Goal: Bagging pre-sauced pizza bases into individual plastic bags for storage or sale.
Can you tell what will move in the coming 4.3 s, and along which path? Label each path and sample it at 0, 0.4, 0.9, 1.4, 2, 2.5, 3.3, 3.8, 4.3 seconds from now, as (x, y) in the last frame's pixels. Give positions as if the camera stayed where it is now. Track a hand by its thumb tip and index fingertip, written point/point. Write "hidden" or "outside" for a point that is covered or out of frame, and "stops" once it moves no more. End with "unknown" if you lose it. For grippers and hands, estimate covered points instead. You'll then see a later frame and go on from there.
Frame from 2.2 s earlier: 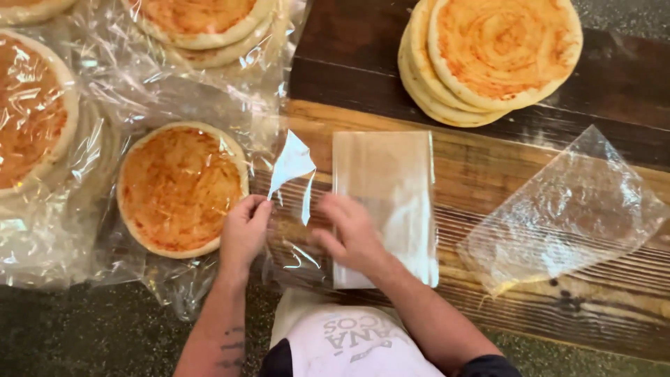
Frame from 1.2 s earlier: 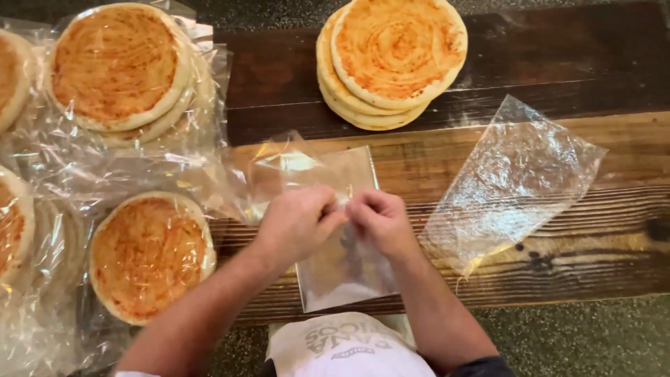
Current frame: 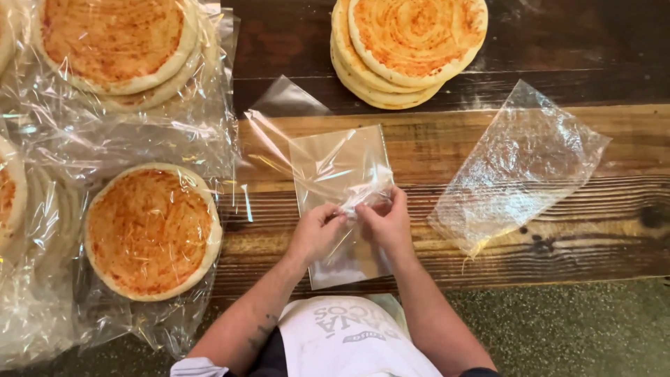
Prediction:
sauced pizza base: (418, 23) (418, 23) (418, 23) (418, 23) (454, 10) (384, 262) (356, 245) (306, 209) (128, 219)
clear plastic bag: (312, 157) (315, 152) (319, 154) (318, 152) (318, 156) (312, 142) (317, 161) (308, 202) (145, 237)
left hand: (346, 218)/(349, 212) (339, 211)/(342, 207) (320, 211)/(322, 190) (272, 190)/(277, 187) (318, 212)/(325, 202) (331, 193)/(335, 189) (281, 247)/(277, 246) (176, 216)/(186, 234) outside
right hand: (356, 205)/(376, 195) (358, 194)/(389, 172) (355, 212)/(366, 221) (379, 217)/(387, 216) (487, 39)/(509, 17) (445, 238)/(445, 221) (414, 212)/(418, 210) (433, 219)/(434, 211) (250, 281)/(256, 272)

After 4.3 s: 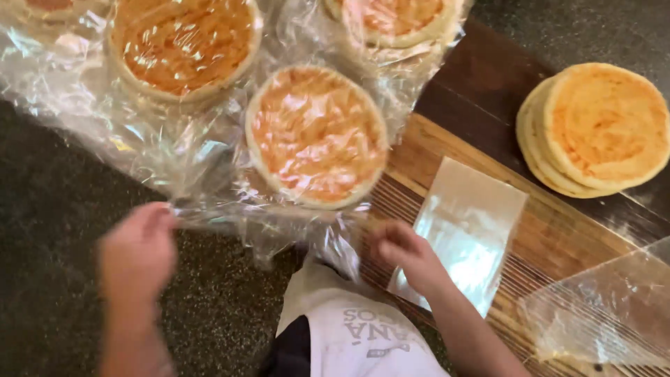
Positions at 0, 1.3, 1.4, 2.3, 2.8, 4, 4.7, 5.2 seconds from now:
sauced pizza base: (316, 136) (288, 145) stops
clear plastic bag: (304, 157) (273, 165) stops
clear plastic bag: hidden (468, 230) (465, 230) (397, 201) (383, 198) (474, 196) (459, 171) (453, 171)
stack of flat clear plastic bags: (459, 239) (471, 232) (468, 232) (468, 244) stops
left hand: (173, 220)/(178, 207) (491, 283)/(496, 248) (489, 275)/(486, 254) (413, 174)/(409, 174) (365, 169)/(358, 174) (472, 191)/(469, 197) (413, 190)/(420, 188) (449, 222)/(450, 222)
right hand: (387, 250)/(384, 245) (516, 312)/(512, 312) (515, 307)/(511, 306) (429, 233)/(434, 200) (426, 223)/(451, 194) (511, 269)/(511, 279) (502, 256)/(509, 251) (630, 155)/(656, 161)

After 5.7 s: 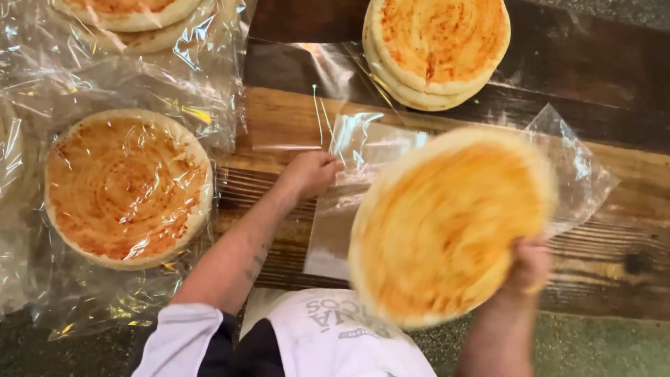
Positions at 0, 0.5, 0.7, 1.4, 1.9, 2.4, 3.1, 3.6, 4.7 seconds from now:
sauced pizza base: (452, 226) (340, 236) (346, 231) (198, 186) (133, 202) (114, 184) stops
clear plastic bag: (314, 115) (325, 119) (327, 119) (248, 184) (147, 230) (114, 209) stops
clear plastic bag: hidden hidden hidden hidden hidden hidden (384, 198) (303, 197) (300, 212)
left hand: (343, 165)/(342, 173) (333, 198)/(336, 194) (272, 197)/(273, 185) outside (175, 290)/(142, 261) (275, 226)/(257, 194) (387, 202)/(392, 200) (283, 205)/(277, 194) (268, 216)/(269, 218)
right hand: (515, 242)/(515, 242) (391, 208)/(416, 185) (407, 196)/(411, 195) (472, 341)/(464, 326) (219, 224)/(224, 201) (363, 242)/(359, 239) (405, 238)/(415, 209) (320, 224)/(334, 186) (331, 224)/(337, 185)

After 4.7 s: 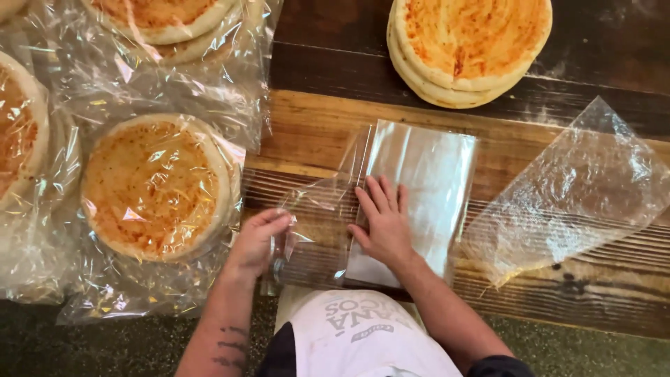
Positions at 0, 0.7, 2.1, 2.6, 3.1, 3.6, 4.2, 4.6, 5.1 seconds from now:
sauced pizza base: (473, 27) (473, 27) (473, 27) (473, 27) (479, 3) (468, 214) (356, 237) (358, 232) (269, 186)
clear plastic bag: (319, 215) (239, 40) (346, 149) (335, 126) (353, 118) (335, 116) (340, 120) (345, 152) (272, 200)
left hand: (289, 218)/(290, 220) (348, 162)/(333, 154) (360, 207)/(361, 196) (311, 183)/(311, 183) (330, 190)/(340, 188) (350, 176)/(345, 178) (326, 195)/(325, 194) (286, 248)/(281, 244) (36, 206)/(47, 196)
right hand: (351, 227)/(356, 188) (380, 216)/(388, 186) (377, 211)/(382, 189) (428, 181)/(441, 170) (529, 20)/(545, 6) (537, 245)/(541, 191) (398, 188)/(433, 172) (426, 246)/(434, 243) (464, 281)/(460, 267)

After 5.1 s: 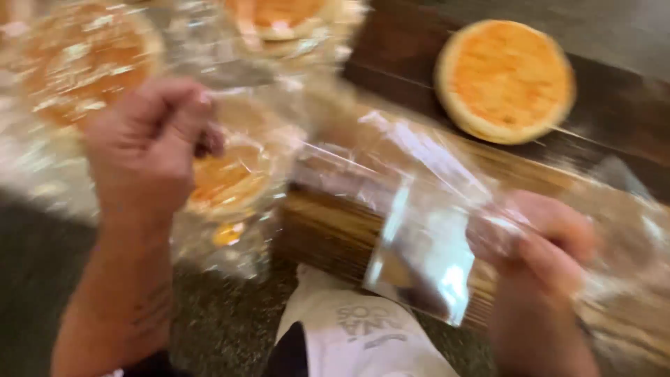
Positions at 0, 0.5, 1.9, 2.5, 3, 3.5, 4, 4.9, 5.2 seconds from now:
sauced pizza base: (361, 147) (227, 148) stops
clear plastic bag: (361, 157) (220, 169) stops
clear plastic bag: hidden hidden (441, 218) (437, 218) (444, 213) (374, 188) (358, 186) (439, 158) (419, 181)
stack of flat clear plastic bags: (424, 251) (424, 251) (438, 219) (434, 220) (429, 227) stops
left hand: (210, 109)/(219, 104) (166, 242)/(153, 219) (452, 245)/(448, 241) (435, 245)/(431, 240) (422, 204)/(422, 191) (365, 193)/(349, 173) (337, 190)/(337, 180) (451, 213)/(439, 208) (405, 152)/(402, 153)
right hand: (510, 245)/(507, 237) (295, 196)/(308, 186) (492, 277)/(491, 273) (474, 260)/(483, 256) (414, 219)/(416, 214) (372, 215)/(393, 185) (381, 221)/(399, 186) (455, 203)/(453, 210) (438, 231)/(440, 235)

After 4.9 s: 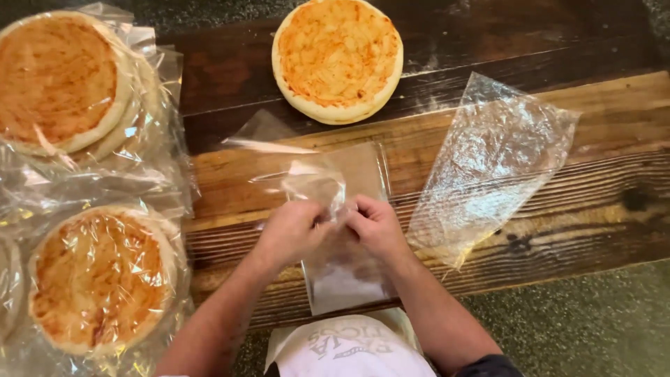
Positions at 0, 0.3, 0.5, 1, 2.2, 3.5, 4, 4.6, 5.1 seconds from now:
sauced pizza base: (338, 57) (338, 57) (338, 57) (338, 57) (385, 207) (281, 238) (116, 252) (115, 293) (92, 273)
clear plastic bag: (298, 178) (306, 200) (288, 193) (285, 193) (262, 165) (281, 254) (91, 239) (114, 326) (91, 310)
left hand: (336, 224)/(325, 224) (274, 184)/(272, 187) (317, 214)/(313, 215) (227, 235)/(226, 231) (269, 212)/(279, 196) (175, 346)/(184, 361) outside outside (184, 311)/(149, 274)
right hand: (340, 208)/(341, 217) (350, 234)/(354, 236) (317, 252)/(326, 219) (355, 232)/(360, 229) (436, 227)/(450, 186) (430, 261)/(415, 246) (290, 188)/(261, 188) (165, 270)/(167, 255) (312, 253)/(312, 242)

